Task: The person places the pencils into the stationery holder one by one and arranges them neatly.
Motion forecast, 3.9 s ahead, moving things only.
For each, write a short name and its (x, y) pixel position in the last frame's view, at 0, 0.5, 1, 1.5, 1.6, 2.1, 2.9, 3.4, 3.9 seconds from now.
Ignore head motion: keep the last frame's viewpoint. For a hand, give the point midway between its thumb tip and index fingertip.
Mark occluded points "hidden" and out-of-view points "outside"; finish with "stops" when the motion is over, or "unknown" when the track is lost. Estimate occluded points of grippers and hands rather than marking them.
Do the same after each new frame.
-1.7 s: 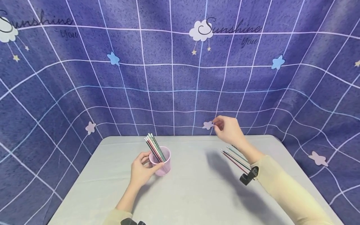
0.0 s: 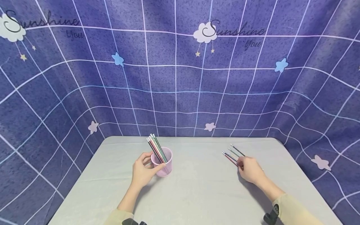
red pencil: (238, 166) (238, 167) (232, 154) (214, 138) (210, 136) (185, 131) (166, 141) (162, 142) (162, 149)
right hand: (235, 166) (234, 167) (227, 153) (210, 140) (206, 138) (182, 134) (163, 142) (161, 144) (160, 147)

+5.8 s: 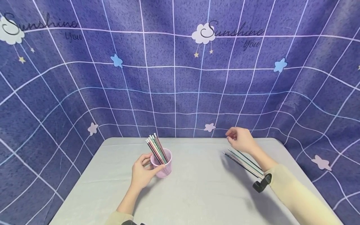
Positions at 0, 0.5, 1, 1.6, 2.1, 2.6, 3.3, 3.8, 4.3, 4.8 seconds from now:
black pencil: (241, 166) (241, 166) (241, 166) (241, 165) (240, 166) (235, 155) (212, 133) (186, 130) (166, 141) (159, 149)
right hand: (224, 137) (235, 146) (236, 157) (235, 162) (234, 165) (230, 155) (208, 133) (182, 134) (163, 142) (157, 151)

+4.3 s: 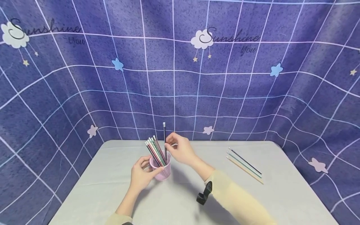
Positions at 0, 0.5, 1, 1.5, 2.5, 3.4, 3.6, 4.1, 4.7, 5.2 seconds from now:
black pencil: (165, 143) (158, 151) (157, 155) stops
yellow pencil: (245, 171) (245, 171) (245, 171) (245, 171) (245, 171) (245, 171) (245, 171) (245, 171) (243, 169) (227, 152)
right hand: (162, 144) (156, 153) (155, 157) (153, 157) (171, 136) (225, 139) (231, 143) (233, 160) (233, 165) (218, 147)

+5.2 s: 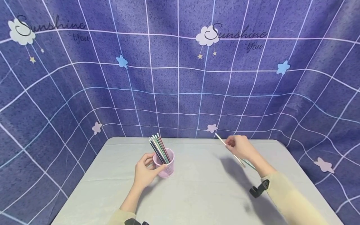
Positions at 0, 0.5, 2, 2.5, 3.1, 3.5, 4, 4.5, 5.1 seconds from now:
yellow pencil: (231, 150) (197, 135) (164, 150) stops
right hand: (222, 145) (193, 134) (160, 146) (157, 146) (157, 149) (175, 135) (213, 129) (234, 141) (242, 162)

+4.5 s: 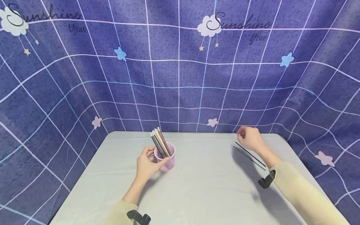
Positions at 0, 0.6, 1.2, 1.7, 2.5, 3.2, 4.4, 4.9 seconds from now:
teal green pencil: (248, 157) (248, 157) (239, 147) (222, 140) (195, 126) (173, 132) (163, 142) (163, 143)
right hand: (235, 136) (243, 156) (235, 147) (217, 138) (191, 128) (170, 133) (162, 142) (161, 144)

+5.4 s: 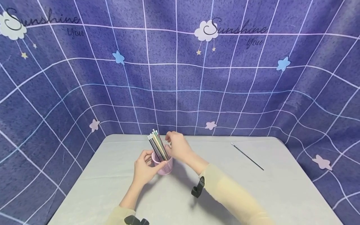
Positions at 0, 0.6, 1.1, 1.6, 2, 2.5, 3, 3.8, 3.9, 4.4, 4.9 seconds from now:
dark blue pencil: (247, 157) (247, 157) (247, 157) (246, 156) (247, 157) (242, 152) (225, 143) (185, 134) (181, 133) (165, 142) (161, 146)
right hand: (163, 142) (206, 134) (235, 146) (240, 154) (242, 157) (239, 151) (221, 141) (182, 137) (177, 136) (162, 144) (159, 149)

